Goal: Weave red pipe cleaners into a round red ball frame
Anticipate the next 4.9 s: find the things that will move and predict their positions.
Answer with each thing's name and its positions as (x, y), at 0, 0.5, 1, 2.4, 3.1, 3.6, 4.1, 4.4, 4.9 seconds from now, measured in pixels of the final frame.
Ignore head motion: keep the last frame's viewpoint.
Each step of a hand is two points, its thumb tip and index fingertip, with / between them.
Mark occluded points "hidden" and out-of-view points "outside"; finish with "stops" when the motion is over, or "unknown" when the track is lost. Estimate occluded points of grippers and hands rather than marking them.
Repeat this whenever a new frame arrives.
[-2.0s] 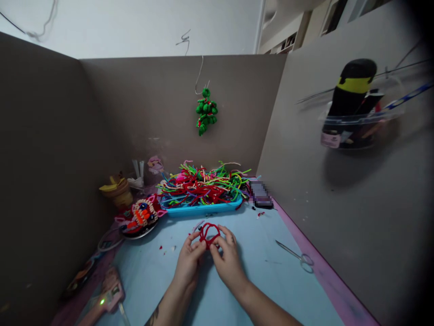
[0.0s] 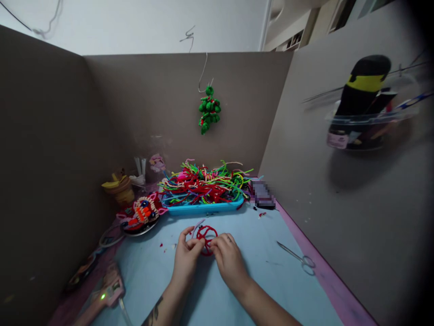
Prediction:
round red pipe-cleaner ball frame: (207, 240) (212, 246) (214, 251) (208, 241) (211, 253) (208, 234) stops
left hand: (204, 238)/(194, 229) (214, 250)/(207, 231) (211, 247)/(207, 233) (210, 242)/(203, 225) (210, 242)/(207, 234) (210, 242)/(201, 226) (205, 238)/(194, 228) stops

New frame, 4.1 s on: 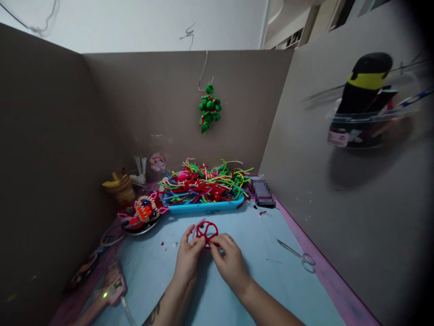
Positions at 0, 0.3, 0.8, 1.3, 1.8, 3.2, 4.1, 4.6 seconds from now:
right hand: (214, 244)/(208, 246) (215, 243)/(210, 247) (212, 244)/(209, 249) (216, 243)/(213, 245) (216, 239)/(215, 241) (216, 237)/(215, 241) (213, 243)/(206, 234) (213, 238)/(210, 244)

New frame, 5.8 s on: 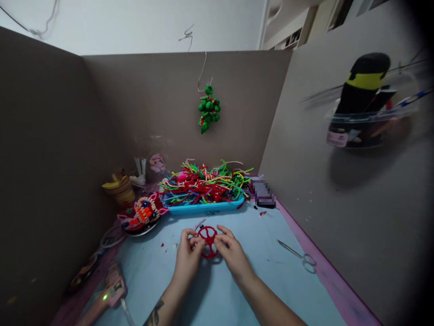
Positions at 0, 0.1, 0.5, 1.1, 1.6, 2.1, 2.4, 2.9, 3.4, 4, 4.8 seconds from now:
round red pipe-cleaner ball frame: (209, 242) (209, 240) (211, 239) (208, 241) (212, 242) (213, 242) (208, 237) (212, 235) (214, 232) (206, 232) (204, 238)
left hand: (204, 239)/(195, 235) (206, 241)/(199, 234) (210, 240)/(203, 232) (210, 243)/(201, 235) (207, 240)/(206, 235) (211, 243)/(206, 236) (208, 241)/(201, 234) (215, 248)/(207, 233) (212, 243)/(205, 231) (207, 237)/(199, 225) (197, 234)/(192, 230)
right hand: (213, 237)/(211, 243) (213, 238)/(212, 246) (215, 238)/(218, 249) (211, 241)/(213, 251) (216, 237)/(218, 240) (219, 237)/(224, 238) (215, 239)/(217, 242) (216, 236)/(213, 242) (217, 236)/(216, 244) (210, 244)/(213, 246) (208, 193)/(205, 195)

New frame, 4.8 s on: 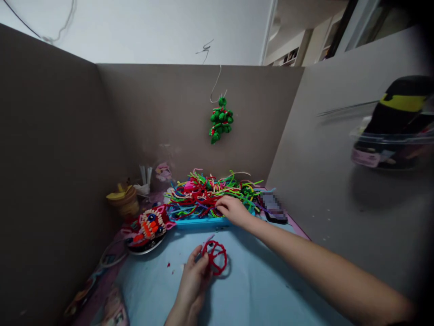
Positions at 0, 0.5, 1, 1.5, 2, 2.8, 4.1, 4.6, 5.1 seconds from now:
round red pipe-cleaner ball frame: (215, 258) (214, 258) (213, 258) (211, 259) (216, 261) (222, 268) hidden (222, 256) (224, 262)
red pipe cleaner: hidden hidden (206, 179) (216, 174) (212, 195) (213, 174) (237, 256) (258, 259) (256, 261)
left hand: (208, 254)/(201, 247) (205, 253)/(203, 249) (204, 252)/(201, 247) (203, 253)/(199, 247) (209, 255)/(205, 248) (214, 259)/(209, 252) unknown
right hand: (219, 207)/(215, 209) (205, 200)/(203, 202) (218, 179)/(215, 179) (234, 176)/(229, 176) (224, 198)/(222, 199) (221, 180)/(220, 180) (234, 267)/(226, 254) (240, 258)/(231, 257) (235, 262)/(226, 262)

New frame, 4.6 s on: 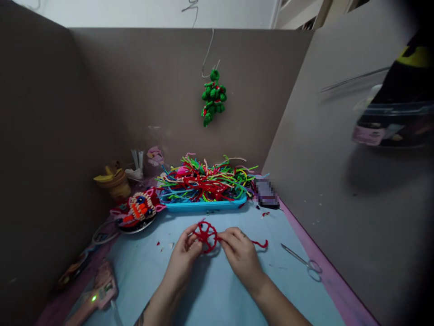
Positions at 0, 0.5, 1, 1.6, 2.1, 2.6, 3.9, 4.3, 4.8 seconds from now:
round red pipe-cleaner ball frame: (206, 237) (207, 242) (209, 240) (203, 239) (207, 244) (209, 247) (210, 248) (208, 245) (204, 242)
red pipe cleaner: (241, 240) (239, 242) (246, 258) (249, 253) (252, 254) (251, 253) (243, 249) (244, 248) (239, 253)
left hand: (205, 240)/(199, 227) (207, 245)/(203, 234) (202, 242)/(200, 230) (201, 241)/(202, 232) (206, 243)/(204, 233) (207, 244)/(206, 236) (212, 251)/(207, 240) (210, 253)/(207, 242) (209, 250)/(204, 240)
right hand: (224, 239)/(215, 238) (219, 243)/(210, 242) (220, 240)/(215, 244) (220, 243)/(212, 244) (221, 243)/(212, 244) (220, 243)/(212, 244) (219, 248)/(215, 249) (217, 249)/(212, 254) (218, 248)/(215, 251)

